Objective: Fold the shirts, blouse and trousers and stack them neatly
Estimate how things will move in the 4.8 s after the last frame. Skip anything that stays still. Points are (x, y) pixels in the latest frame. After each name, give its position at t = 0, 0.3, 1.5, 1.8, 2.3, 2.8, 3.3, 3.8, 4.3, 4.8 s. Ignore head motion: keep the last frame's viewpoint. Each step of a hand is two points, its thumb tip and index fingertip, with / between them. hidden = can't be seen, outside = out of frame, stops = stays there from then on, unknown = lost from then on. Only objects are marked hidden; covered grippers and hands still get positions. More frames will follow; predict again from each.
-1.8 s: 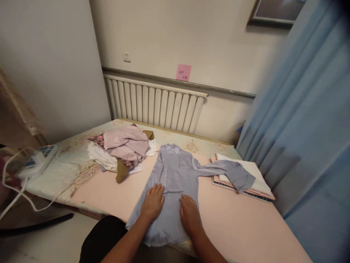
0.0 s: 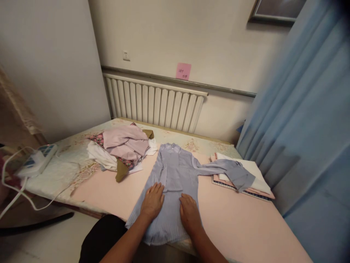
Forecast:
left hand: (163, 195)/(165, 186) (163, 195)/(164, 186) (154, 184)/(157, 184) (159, 182)/(159, 186) (158, 190)/(159, 187) (156, 187)/(158, 188) (153, 186)/(156, 187) (165, 181)/(169, 176) (173, 184)/(172, 175) (170, 192)/(169, 182)
right hand: (184, 205)/(179, 199) (184, 204)/(179, 199) (186, 206)/(179, 199) (186, 206)/(179, 199) (187, 197)/(182, 192) (184, 191)/(181, 193) stops

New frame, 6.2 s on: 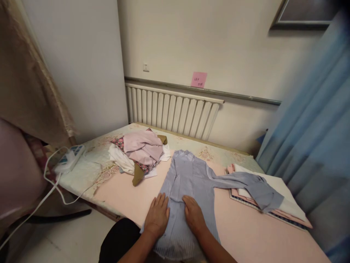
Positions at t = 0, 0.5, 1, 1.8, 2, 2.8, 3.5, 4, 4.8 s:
right hand: (188, 206)/(181, 198) (179, 195)/(174, 189) (174, 192)/(173, 184) (173, 192)/(173, 183) (177, 189)/(175, 182) (176, 185)/(174, 179) (176, 202)/(171, 194) (175, 203)/(171, 194) (233, 197)/(228, 193)

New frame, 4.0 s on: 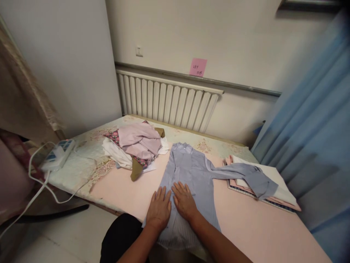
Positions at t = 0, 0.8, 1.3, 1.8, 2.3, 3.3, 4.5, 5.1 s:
light blue striped shirt: (189, 187) (189, 187) (189, 187) (193, 185) (200, 185) (192, 185) hidden (184, 184)
left hand: (168, 201)/(171, 190) (169, 200)/(170, 190) (169, 200)/(170, 190) (169, 200)/(170, 190) (169, 200)/(170, 190) (196, 195)/(196, 193) unknown
right hand: (176, 196)/(171, 188) (232, 188)/(228, 185) (250, 181)/(256, 177) (261, 179)/(258, 180) (267, 147)/(260, 151) (218, 199)/(213, 199) (232, 212)/(226, 211) (232, 211)/(226, 210)

